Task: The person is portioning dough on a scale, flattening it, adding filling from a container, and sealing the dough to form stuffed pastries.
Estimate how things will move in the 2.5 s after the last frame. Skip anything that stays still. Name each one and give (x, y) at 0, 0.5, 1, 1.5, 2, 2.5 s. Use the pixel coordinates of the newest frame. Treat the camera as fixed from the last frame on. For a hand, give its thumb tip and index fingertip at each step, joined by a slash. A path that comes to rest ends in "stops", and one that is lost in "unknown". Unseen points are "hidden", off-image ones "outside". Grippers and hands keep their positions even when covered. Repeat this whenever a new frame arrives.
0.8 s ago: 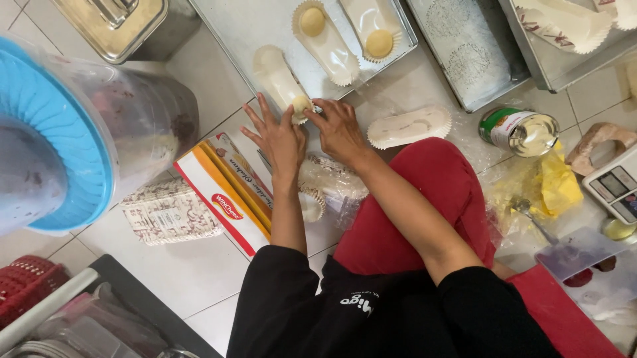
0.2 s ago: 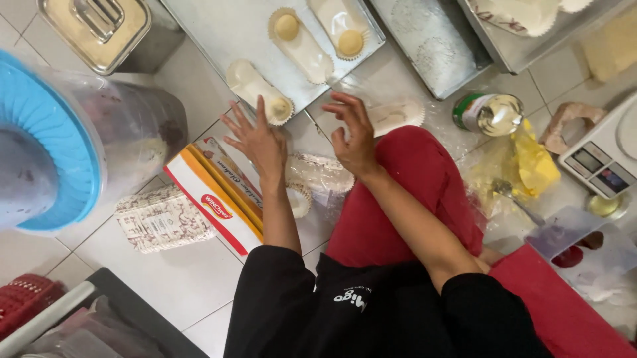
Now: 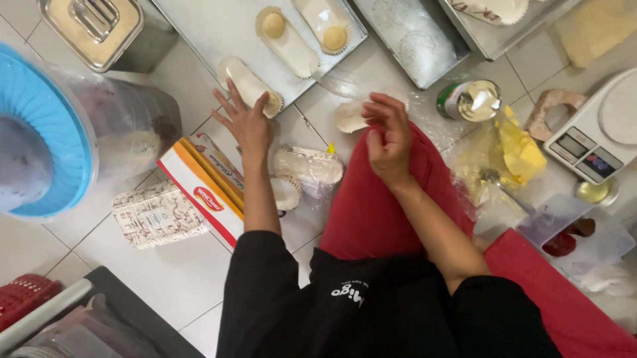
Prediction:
oblong paper liner with dough ball: (250, 87) (268, 94) stops
left hand: (256, 111)/(268, 97) (270, 113)/(264, 78) (485, 150)/(498, 130) (472, 112)/(475, 93) (456, 91)/(457, 70) (472, 101)/(470, 81)
right hand: (375, 131)/(367, 105) (532, 185)/(560, 165) (620, 237)/outside (546, 194)/(556, 174) (554, 179)/(566, 158) (598, 204)/(595, 194)

